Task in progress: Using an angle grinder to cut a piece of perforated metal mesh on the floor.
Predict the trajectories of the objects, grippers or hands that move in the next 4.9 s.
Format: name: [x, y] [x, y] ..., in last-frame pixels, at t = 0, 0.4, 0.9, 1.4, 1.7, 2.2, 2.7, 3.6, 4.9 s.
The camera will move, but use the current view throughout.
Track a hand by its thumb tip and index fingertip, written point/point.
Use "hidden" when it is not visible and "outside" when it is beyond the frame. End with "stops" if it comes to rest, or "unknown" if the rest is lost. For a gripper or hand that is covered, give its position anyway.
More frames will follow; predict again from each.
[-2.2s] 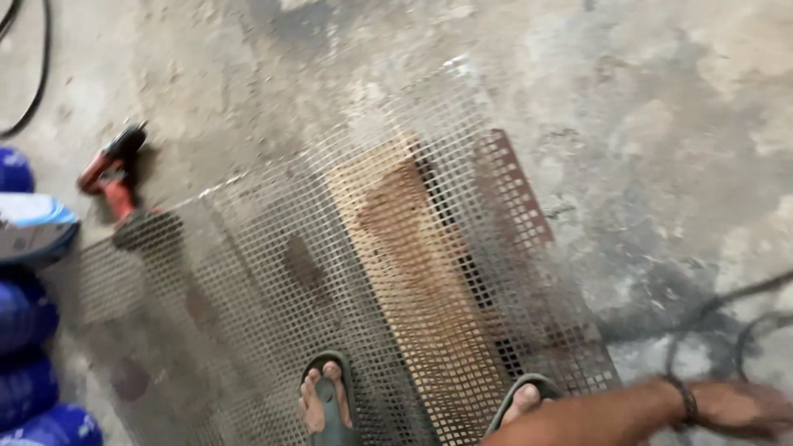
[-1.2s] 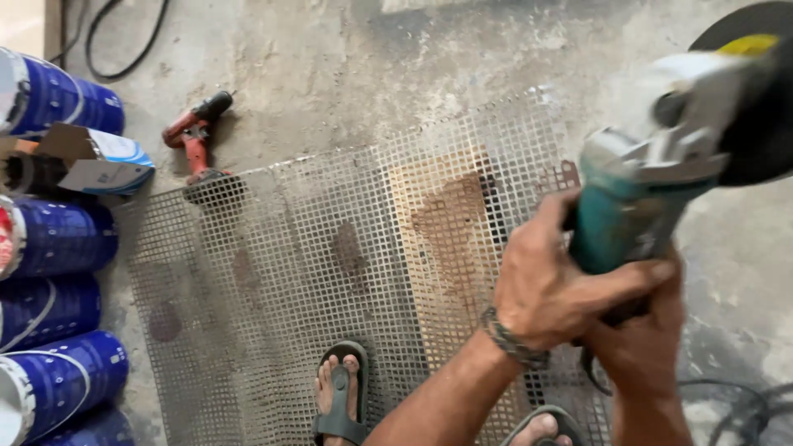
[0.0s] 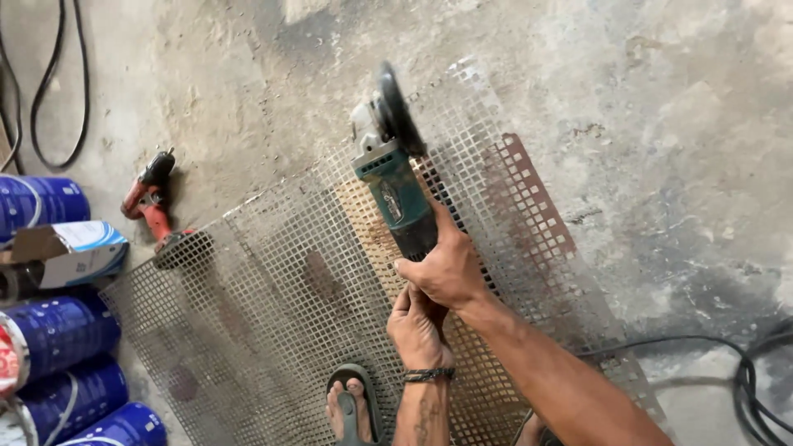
teal angle grinder: [389, 171] [390, 165] [391, 154] [384, 149] stops
left hand: [411, 286]/[421, 279] [397, 262]/[412, 268] [414, 173]/[393, 169] [398, 172]/[383, 170] stops
right hand: [405, 262]/[422, 194] [409, 245]/[422, 189] [413, 233]/[428, 172] [403, 233]/[422, 185] [402, 231]/[422, 187] [408, 228]/[425, 183] stops

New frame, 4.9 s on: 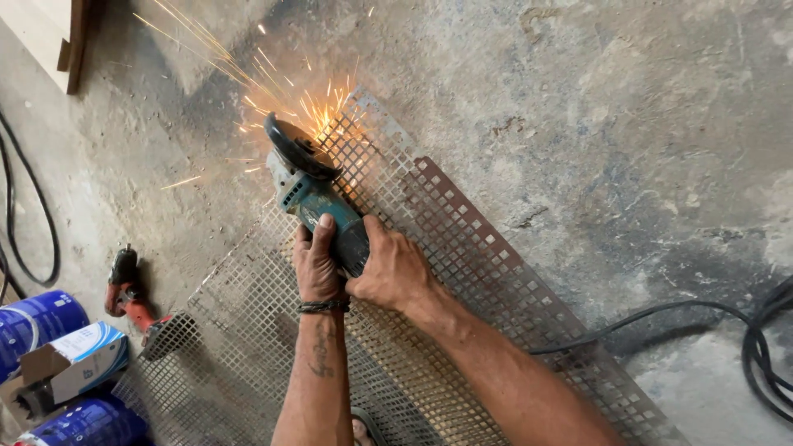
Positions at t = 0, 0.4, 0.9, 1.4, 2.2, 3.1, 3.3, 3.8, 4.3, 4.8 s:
teal angle grinder: [311, 196] [312, 194] [312, 196] [313, 197] [268, 171] [304, 129] [195, 95] [284, 176] [296, 220] [293, 203]
left hand: [328, 214]/[321, 211] [328, 213]/[322, 211] [328, 216]/[321, 212] [325, 216]/[317, 213] [311, 195]/[303, 184] [339, 167]/[330, 134] [224, 129]/[239, 96] [332, 236]/[300, 179] [322, 243]/[301, 226] [322, 224]/[301, 210]
right hand: [349, 275]/[368, 221] [348, 273]/[370, 222] [345, 273]/[370, 225] [340, 273]/[370, 225] [360, 270]/[353, 196] [416, 236]/[401, 158] [374, 216]/[336, 125] [401, 319]/[377, 200] [343, 301]/[347, 232] [340, 282]/[347, 219]

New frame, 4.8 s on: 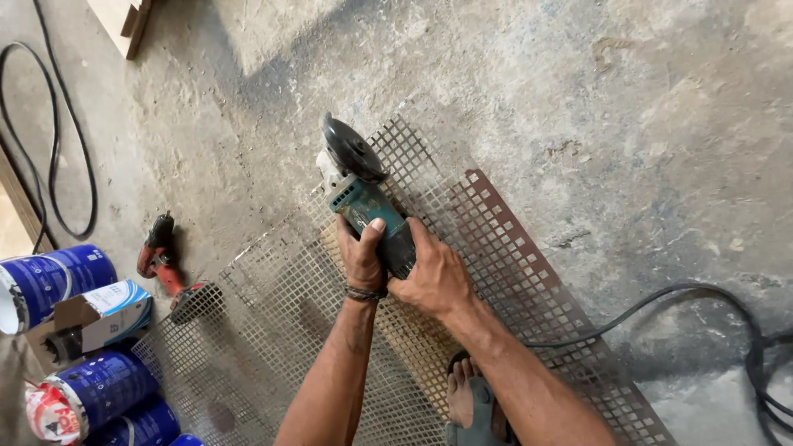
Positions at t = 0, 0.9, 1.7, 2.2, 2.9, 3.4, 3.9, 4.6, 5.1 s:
teal angle grinder: [359, 197] [365, 188] [365, 188] [368, 188] [371, 193] [370, 197] [374, 199] [375, 206] [380, 209]
left hand: [386, 221]/[363, 204] [388, 212]/[368, 201] [390, 210]/[369, 199] [393, 212]/[372, 199] [395, 213]/[375, 204] [395, 216]/[375, 208] [395, 221]/[376, 211] [398, 231]/[376, 216] [401, 233]/[380, 217]
right hand: [395, 279]/[407, 219] [397, 270]/[411, 217] [401, 269]/[414, 217] [401, 270]/[414, 217] [402, 276]/[416, 222] [400, 274]/[419, 223] [404, 279]/[420, 226] [410, 287]/[423, 231] [416, 291]/[428, 234]

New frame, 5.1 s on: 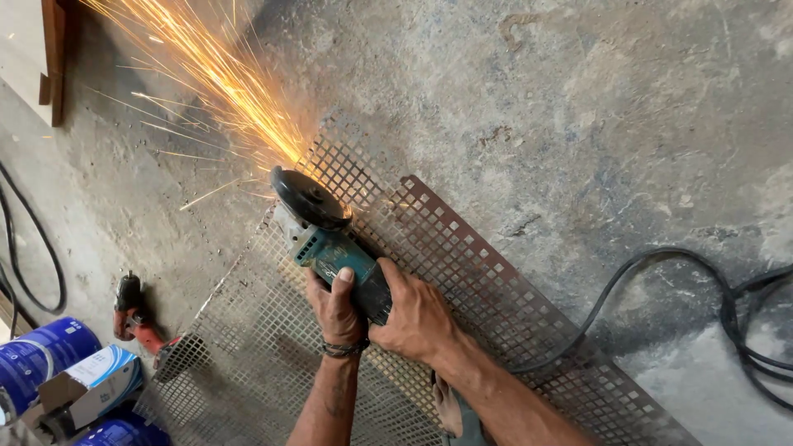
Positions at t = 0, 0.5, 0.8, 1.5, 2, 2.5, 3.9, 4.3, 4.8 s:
teal angle grinder: [323, 245] [327, 244] [328, 246] [330, 247] [334, 250] [337, 251] [350, 260] [352, 262] [355, 264]
left hand: [350, 265]/[329, 250] [350, 267]/[331, 251] [355, 265]/[335, 253] [349, 276]/[337, 255] [353, 281]/[340, 258] [357, 283]/[342, 257] [369, 292]/[353, 265] [372, 294]/[354, 264] [375, 296]/[360, 269]
right hand: [377, 322]/[379, 259] [378, 322]/[379, 260] [375, 324]/[382, 262] [380, 322]/[383, 266] [387, 324]/[384, 269] [387, 327]/[388, 271] [403, 338]/[401, 277] stops

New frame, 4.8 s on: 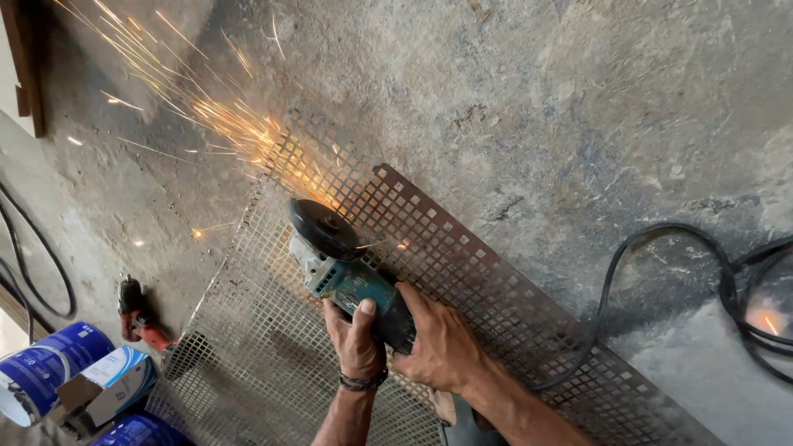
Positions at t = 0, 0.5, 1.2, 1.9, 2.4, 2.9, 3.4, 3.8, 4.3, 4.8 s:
teal angle grinder: [342, 274] [343, 275] [347, 278] [348, 281] [323, 294] [312, 363] [336, 323] [335, 285] [319, 268] [313, 267]
left hand: [364, 304]/[349, 277] [366, 304]/[350, 274] [369, 308]/[352, 279] [370, 311]/[355, 282] [351, 326]/[333, 294] [366, 419]/[351, 377] [362, 363]/[349, 327] [352, 312]/[346, 283] [332, 296]/[333, 275] [328, 294]/[332, 273]
right hand: [401, 348]/[396, 282] [405, 349]/[401, 282] [406, 354]/[400, 289] [404, 357]/[402, 293] [387, 372]/[386, 304] outside/[423, 377] [419, 406]/[407, 333] [394, 358]/[390, 290] [374, 338]/[376, 275] [367, 337]/[375, 274]

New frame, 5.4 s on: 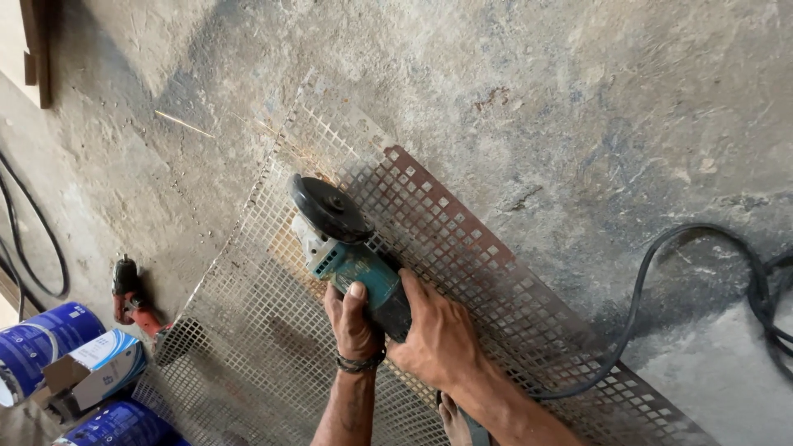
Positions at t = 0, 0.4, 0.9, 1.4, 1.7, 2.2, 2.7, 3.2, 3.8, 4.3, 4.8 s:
teal angle grinder: [344, 259] [347, 261] [353, 265] [356, 268] [358, 270] [360, 272] [365, 276] [368, 278] [372, 281] [375, 284] [376, 288]
left hand: [354, 289]/[359, 270] [359, 291]/[363, 271] [366, 295]/[368, 272] [370, 298]/[370, 274] [373, 301]/[371, 277] [374, 304]/[373, 281] [380, 306]/[378, 284] [382, 308]/[381, 289] [387, 312]/[383, 289] [390, 316]/[387, 295] [393, 319]/[387, 294]
right hand: [396, 335]/[405, 267] [399, 341]/[409, 271] [407, 343]/[414, 273] [409, 344]/[419, 277] [414, 349]/[418, 284] [418, 352]/[419, 284] [423, 354]/[423, 289] [427, 354]/[423, 294] [433, 359]/[426, 299] [435, 366]/[432, 299] [438, 369]/[437, 297]

